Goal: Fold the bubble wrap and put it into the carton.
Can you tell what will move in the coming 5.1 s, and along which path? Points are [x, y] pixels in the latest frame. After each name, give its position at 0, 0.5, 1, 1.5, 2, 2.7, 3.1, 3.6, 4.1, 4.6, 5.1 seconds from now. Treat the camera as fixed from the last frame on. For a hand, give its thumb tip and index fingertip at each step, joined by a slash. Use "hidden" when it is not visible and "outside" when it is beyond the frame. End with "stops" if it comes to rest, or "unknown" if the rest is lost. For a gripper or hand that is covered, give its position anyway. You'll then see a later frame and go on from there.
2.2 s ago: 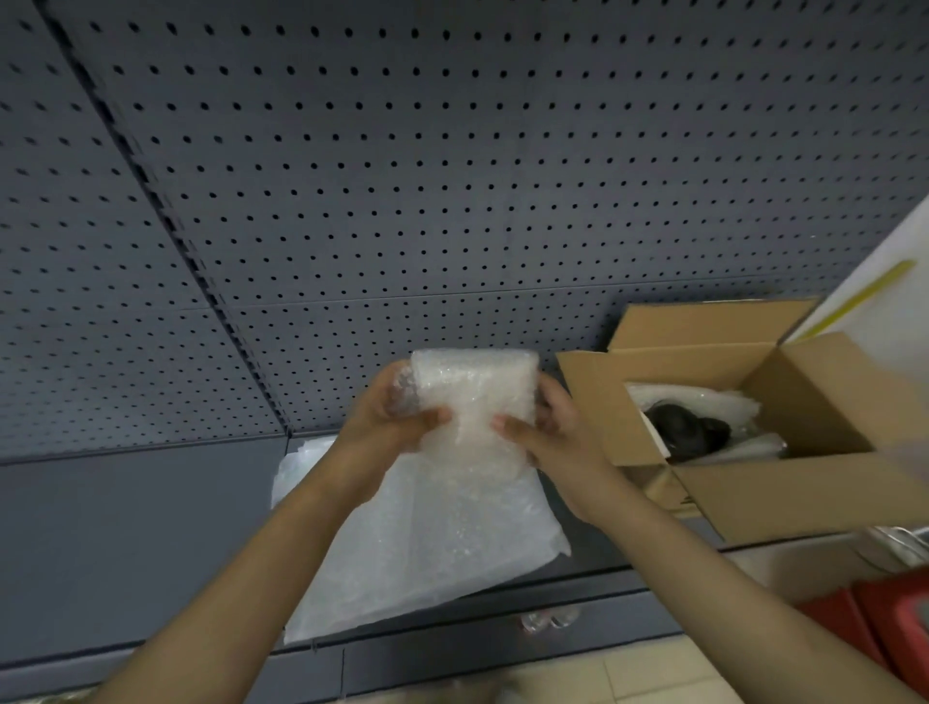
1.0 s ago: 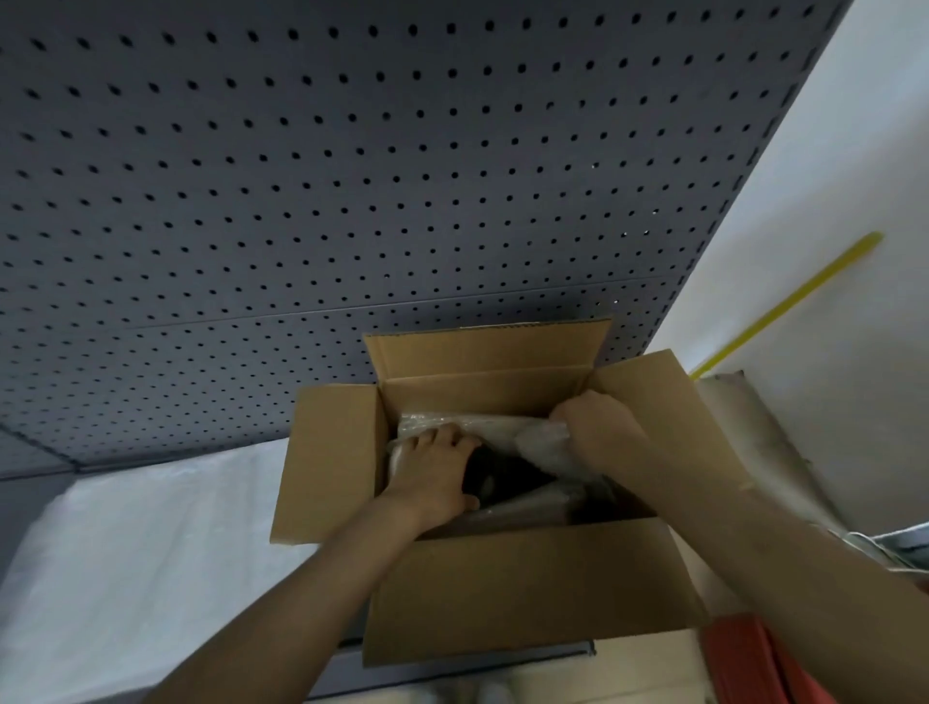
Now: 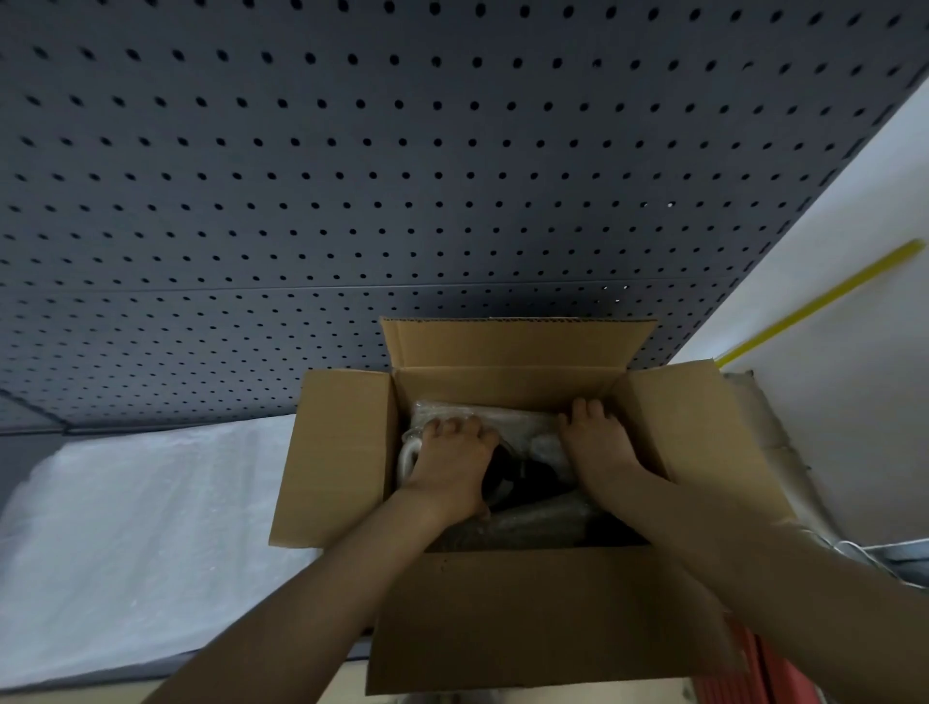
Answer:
clear bubble wrap sheet: [152, 540] [152, 540] [152, 540] [152, 540] [152, 540] [149, 530] [137, 543] [75, 551] [64, 558] [51, 567] [24, 517]
left hand: [489, 506]/[497, 429] [489, 509]/[498, 425] [458, 470]/[463, 419] [77, 471]/[88, 437] [103, 557]/[95, 526] [165, 546]/[173, 545] [74, 553]/[95, 534] outside/[18, 559] [39, 587]/[53, 538] [18, 575]/[6, 530] outside
right hand: [576, 448]/[570, 409] [570, 458]/[570, 421] [568, 430]/[569, 431] [155, 429]/[176, 446] [187, 533]/[243, 512] [185, 512]/[214, 536] [204, 522]/[224, 505] [18, 588]/[55, 542] [70, 562]/[74, 536] [43, 578]/[85, 559] [21, 520]/[49, 504]

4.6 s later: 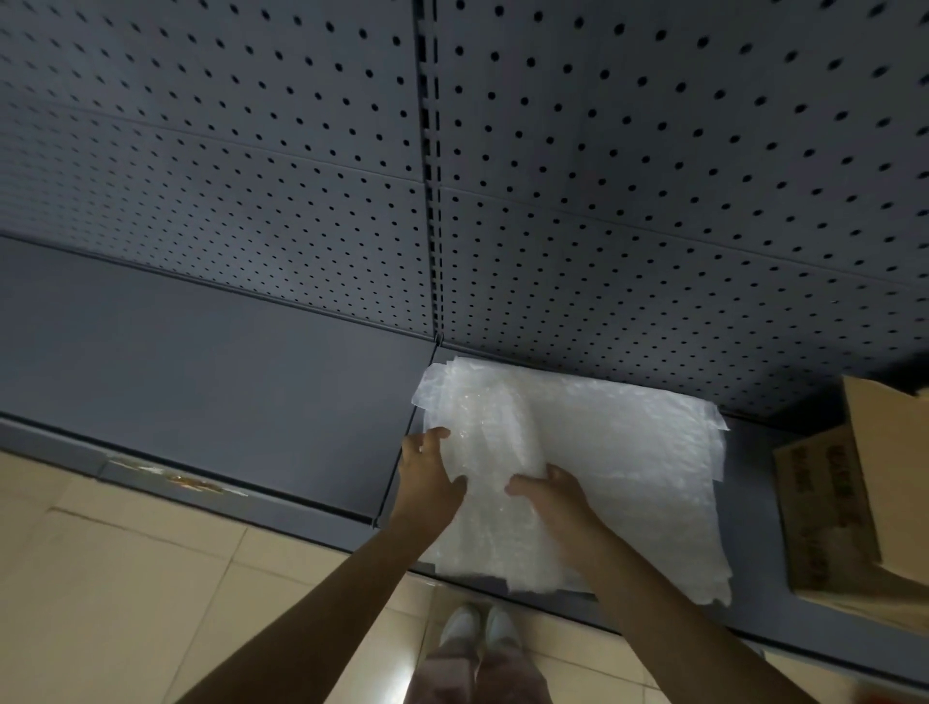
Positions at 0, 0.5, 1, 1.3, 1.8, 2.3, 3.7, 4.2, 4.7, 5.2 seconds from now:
clear bubble wrap sheet: [493, 476] [558, 442] [648, 460] [663, 466] [647, 462] [638, 491] outside outside outside outside
left hand: [465, 473]/[447, 428] [517, 418]/[490, 367] [618, 404]/[613, 403] [650, 443]/[643, 426] [622, 445]/[581, 340] [607, 504]/[616, 395] outside outside outside outside
right hand: [502, 487]/[508, 476] [566, 443]/[553, 429] [656, 462]/[615, 431] [669, 462]/[619, 434] [649, 436]/[638, 417] [617, 513]/[640, 406] outside unknown

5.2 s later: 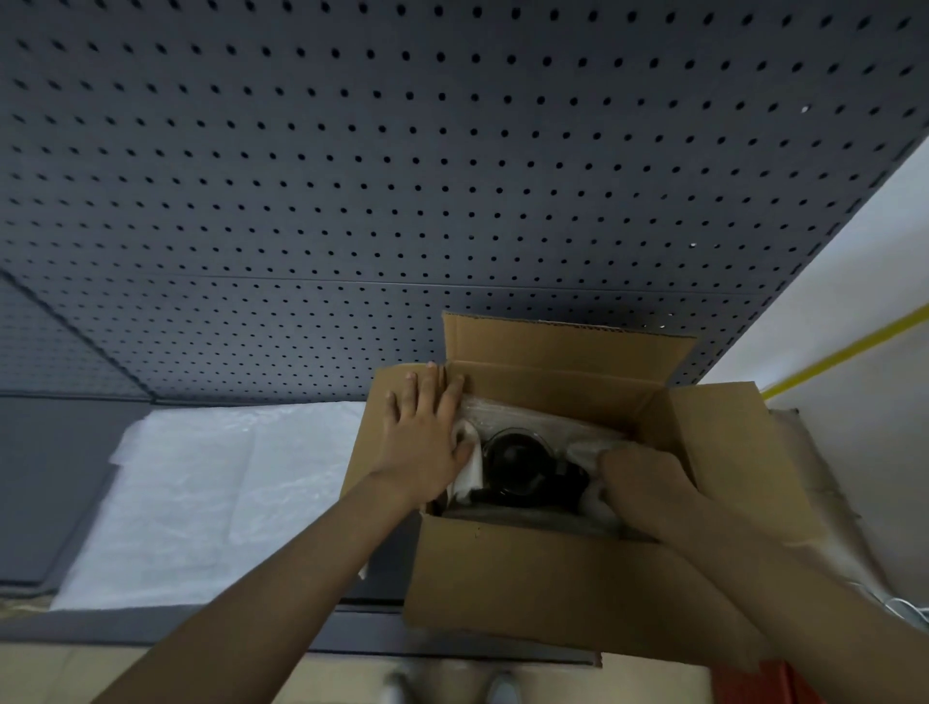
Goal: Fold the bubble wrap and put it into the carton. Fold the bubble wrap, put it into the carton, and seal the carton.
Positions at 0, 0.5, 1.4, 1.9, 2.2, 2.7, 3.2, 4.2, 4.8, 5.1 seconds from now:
large white bubble wrap sheet: [232, 501] [232, 501] [232, 501] [238, 500] [231, 500] outside outside outside [59, 342] [260, 371]
left hand: [475, 428]/[457, 371] [255, 446]/[263, 404] [187, 534]/[216, 486] [140, 486]/[121, 455] [128, 470]/[121, 482] outside outside outside outside [135, 306]/[119, 253]
right hand: [599, 479]/[596, 459] [339, 427]/[350, 444] [335, 510]/[360, 494] [329, 511]/[343, 499] [336, 489]/[352, 493] [47, 419]/[55, 416] outside [46, 302]/[118, 280] [239, 337]/[254, 304] [443, 373]/[438, 352]

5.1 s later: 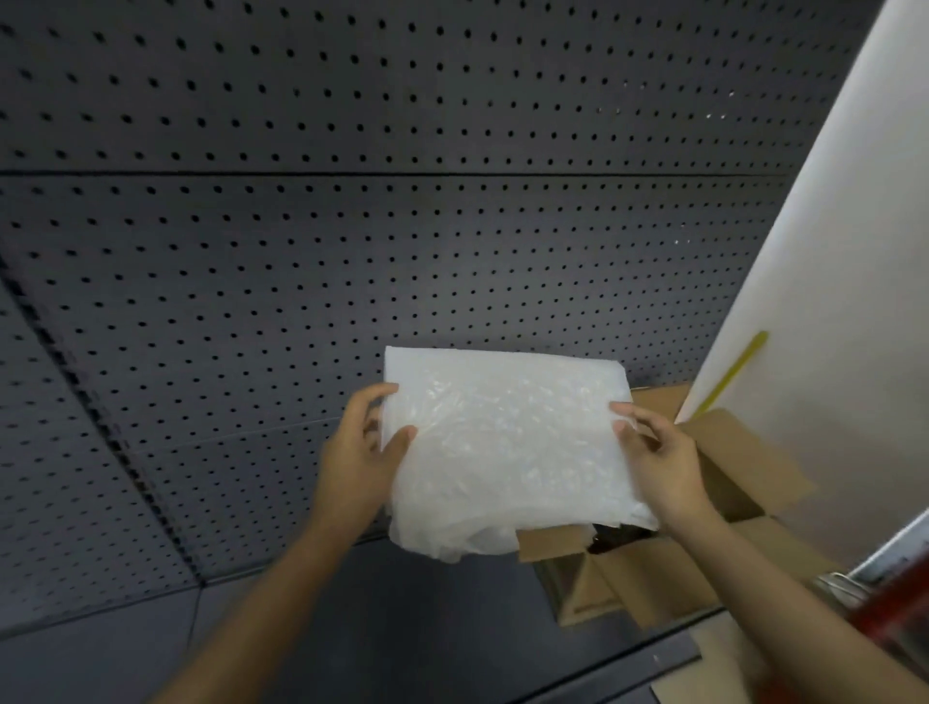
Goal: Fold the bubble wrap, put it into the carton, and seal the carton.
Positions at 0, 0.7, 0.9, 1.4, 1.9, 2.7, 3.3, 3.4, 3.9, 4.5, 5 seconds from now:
large white bubble wrap sheet: [508, 450] [687, 454] [686, 465] [674, 465] [660, 478] [697, 472] stops
brown cardboard carton: [668, 525] [668, 525] [668, 525] [668, 525] [668, 525] [668, 525] [644, 516] [650, 512] [639, 516] [665, 505] [634, 506]
left hand: [410, 425]/[397, 388] [581, 483]/[580, 447] [574, 494]/[577, 458] [655, 527]/[613, 448] [640, 544]/[612, 461] [627, 492]/[566, 452] [571, 455]/[524, 423] [586, 442]/[541, 411] [704, 629]/[636, 518] [681, 504]/[641, 511] [619, 500]/[609, 479]
right hand: [620, 421]/[610, 410] [722, 446]/[697, 416] [712, 453]/[687, 439] [673, 510]/[644, 451] [669, 532]/[634, 465] [724, 482]/[677, 445] [730, 432]/[732, 399] [723, 431]/[732, 387] [711, 514]/[695, 488] [755, 477]/[717, 456] [724, 493]/[697, 469]

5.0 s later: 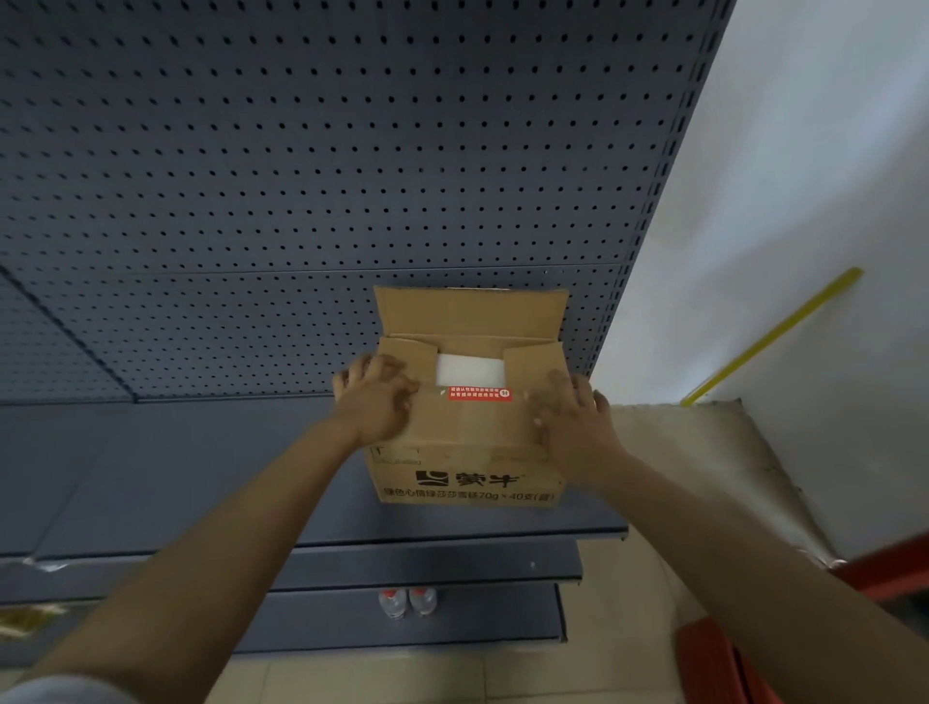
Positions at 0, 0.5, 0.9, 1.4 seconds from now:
left hand: [412, 397]/[423, 378] [416, 393]/[441, 279] [449, 386]/[449, 353] [443, 379]/[447, 349]
right hand: [540, 415]/[530, 387] [522, 415]/[492, 346] [476, 378]/[494, 368] [480, 383]/[493, 382]

